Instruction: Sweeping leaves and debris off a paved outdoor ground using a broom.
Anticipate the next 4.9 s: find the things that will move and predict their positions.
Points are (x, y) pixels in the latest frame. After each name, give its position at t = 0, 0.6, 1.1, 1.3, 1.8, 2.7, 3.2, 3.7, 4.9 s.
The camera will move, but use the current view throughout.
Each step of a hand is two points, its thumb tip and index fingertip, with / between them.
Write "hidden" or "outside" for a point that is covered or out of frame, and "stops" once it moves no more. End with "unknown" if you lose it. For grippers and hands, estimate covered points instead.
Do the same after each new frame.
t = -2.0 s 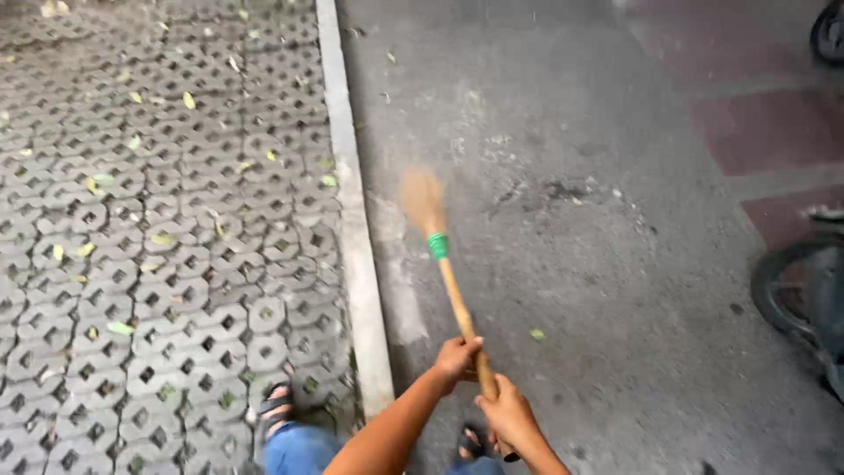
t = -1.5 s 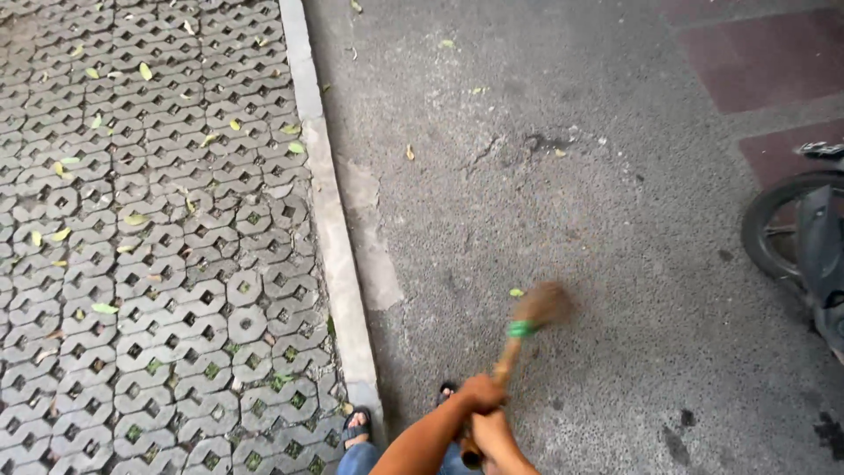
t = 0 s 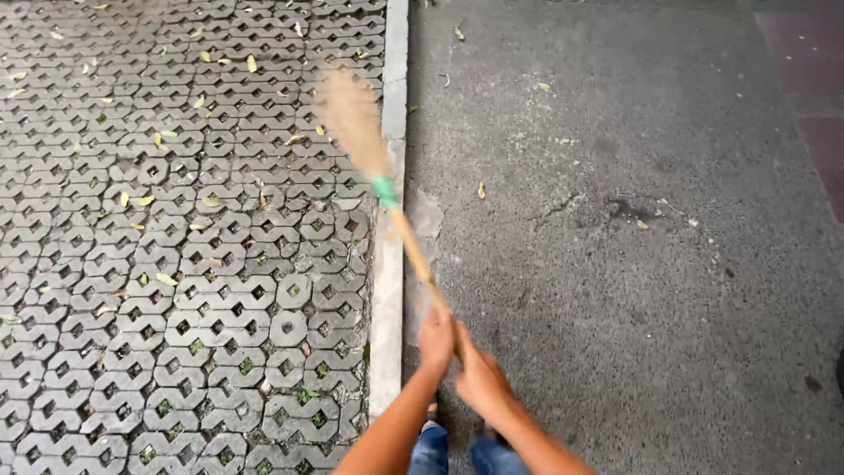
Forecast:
stick broom with bamboo handle and green binding: (396, 215) (425, 267) (446, 258) (422, 310) (448, 186) (432, 226) (419, 145) (362, 172) (570, 171)
left hand: (446, 311)/(445, 314) (482, 339)/(471, 341) (489, 336)/(483, 345) (478, 355)/(469, 364) (522, 253)/(516, 263) (469, 292)/(461, 297) (433, 217)/(422, 220) (419, 240)/(416, 246) (522, 214)/(520, 226)
right hand: (467, 368)/(460, 317) (507, 383)/(499, 342) (503, 387)/(500, 348) (488, 404)/(479, 378) (546, 316)/(542, 265) (473, 320)/(471, 303) (426, 249)/(426, 231) (436, 281)/(429, 244) (557, 232)/(552, 246)

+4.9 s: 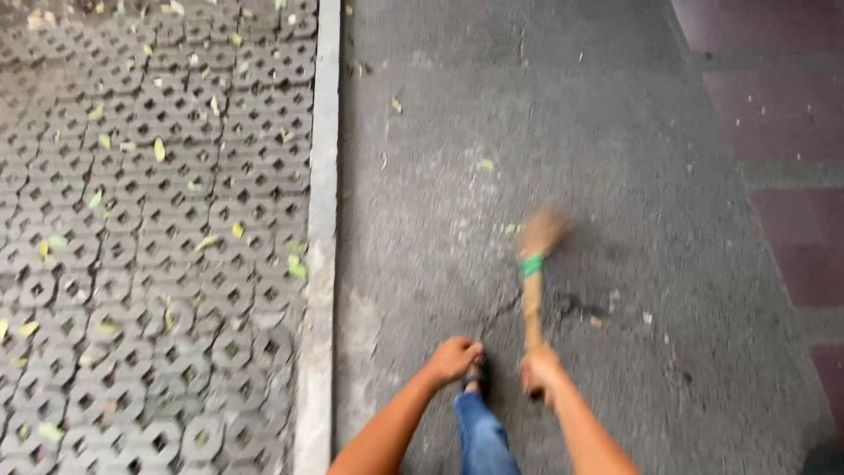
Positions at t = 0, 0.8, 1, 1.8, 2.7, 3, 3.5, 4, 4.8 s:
stick broom with bamboo handle and green binding: (533, 282) (428, 240) (370, 215) (283, 204) (311, 190) (323, 174) (455, 144) (343, 68) (318, 72)
left hand: (480, 350)/(479, 358) (467, 294)/(457, 308) (443, 295)/(419, 294) (388, 287)/(372, 278) (407, 289)/(397, 284) (394, 251)/(394, 254) (457, 203)/(458, 213) (425, 158)/(426, 160) (409, 147)/(413, 146)
right hand: (521, 355)/(516, 370) (492, 338)/(485, 310) (455, 348)/(450, 311) (400, 330)/(389, 290) (422, 329)/(412, 285) (406, 290)/(404, 254) (448, 204)/(443, 201) (426, 168)/(424, 143) (411, 142)/(407, 118)

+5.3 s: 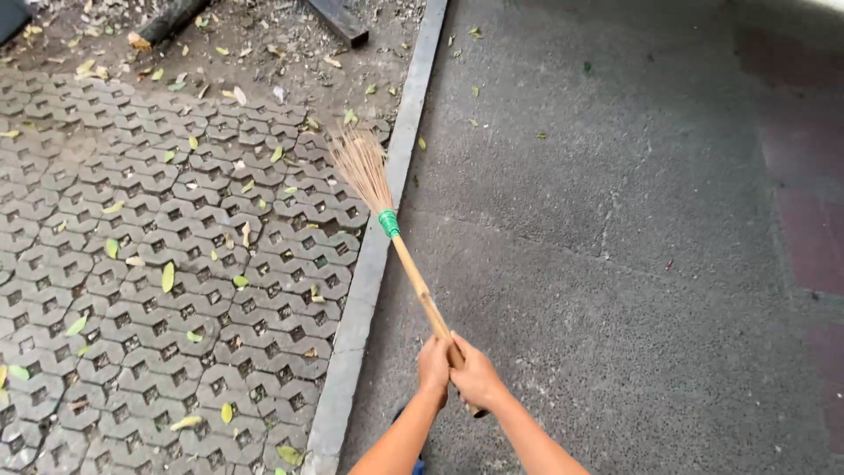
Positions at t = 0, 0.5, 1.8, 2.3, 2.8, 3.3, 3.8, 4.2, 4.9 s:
stick broom with bamboo handle and green binding: (398, 244) (463, 228) (600, 240) (474, 228) (437, 257) (437, 187) (479, 180) (438, 161) (421, 172)
left hand: (447, 340)/(452, 343) (477, 315)/(480, 320) (535, 302)/(536, 307) (501, 306)/(500, 323) (469, 323)/(462, 332) (472, 269)/(473, 275) (485, 251)/(490, 263) (478, 230)/(487, 239) (475, 240)/(473, 242)
right hand: (450, 367)/(449, 332) (468, 330)/(476, 308) (579, 311)/(581, 301) (511, 344)/(514, 316) (489, 347)/(476, 321) (494, 301)/(495, 265) (525, 268)/(524, 245) (527, 269)/(517, 238) (512, 254)/(496, 229)

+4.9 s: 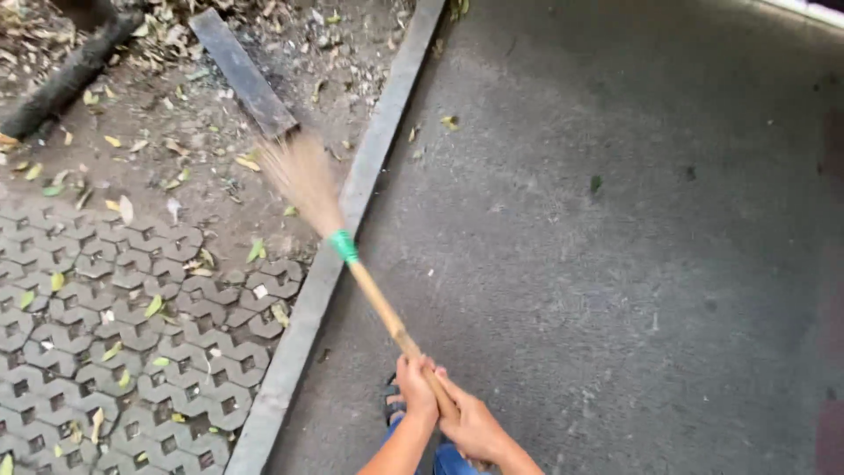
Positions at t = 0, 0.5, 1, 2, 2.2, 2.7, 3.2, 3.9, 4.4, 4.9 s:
stick broom with bamboo handle and green binding: (356, 268) (472, 222) (322, 179) (423, 182) (424, 240) (381, 209) (403, 177) (395, 263) (398, 225) (411, 206)
left hand: (422, 351)/(421, 351) (479, 317)/(476, 324) (408, 303)/(414, 305) (445, 291)/(449, 303) (438, 317)/(431, 328) (412, 322)/(416, 325) (431, 306)/(434, 297) (423, 339)/(414, 346) (414, 348)/(417, 349) (402, 308)/(422, 317)
right hand: (441, 414)/(434, 365) (463, 338)/(470, 314) (401, 333)/(406, 293) (427, 336)/(443, 301) (414, 343)/(422, 317) (406, 361)/(419, 325) (420, 321)/(433, 287) (403, 380)/(409, 351) (398, 413)/(417, 368) (430, 384)/(447, 350)

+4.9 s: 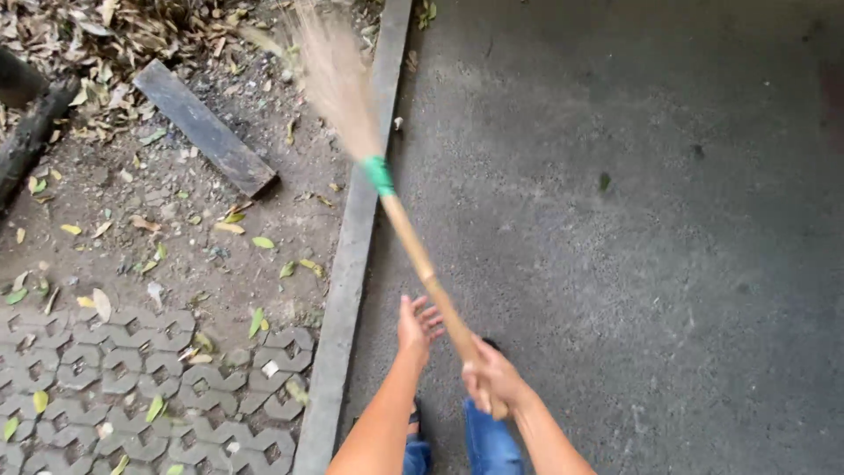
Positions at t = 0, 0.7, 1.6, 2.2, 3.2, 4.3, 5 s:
stick broom with bamboo handle and green binding: (390, 202) (407, 193) (399, 170) (458, 175) (466, 91) (431, 137) (451, 178)
left hand: (412, 302)/(432, 305) (417, 294)/(438, 300) (434, 243)/(448, 252) (478, 238)/(480, 254) (474, 187)/(480, 199) (465, 199)/(470, 212) (461, 223)/(466, 242)
right hand: (465, 361)/(468, 326) (472, 298)/(460, 294) (468, 286)/(461, 275) (481, 238)/(482, 239) (490, 179)/(496, 159) (491, 201)/(488, 189) (495, 249)/(490, 233)

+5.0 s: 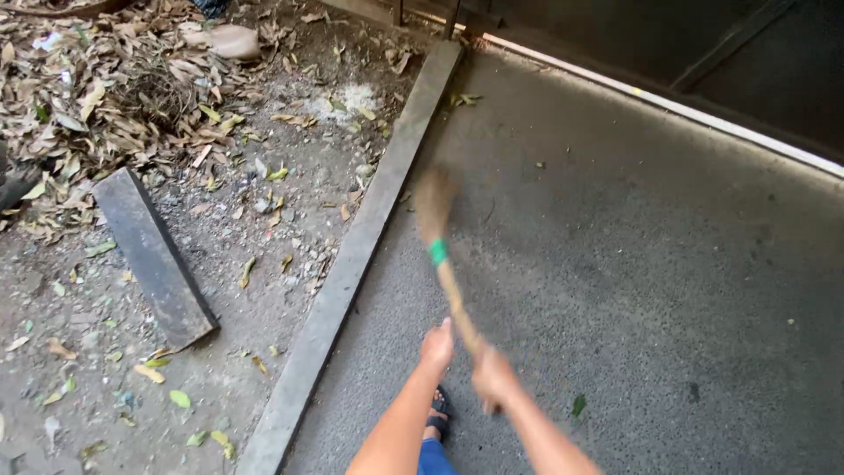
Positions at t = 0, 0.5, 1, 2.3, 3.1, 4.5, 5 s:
stick broom with bamboo handle and green binding: (446, 272) (332, 239) (436, 338) (332, 403) (451, 443) (496, 317) hidden
left hand: (445, 321)/(446, 338) (390, 337)/(421, 338) (450, 417)/(455, 437) outside (521, 433)/(499, 416) (563, 378)/(553, 334) outside
right hand: (475, 372)/(474, 347) (434, 435)/(434, 381) outside/(458, 456) outside outside/(598, 449) (600, 391)/(595, 377) unknown

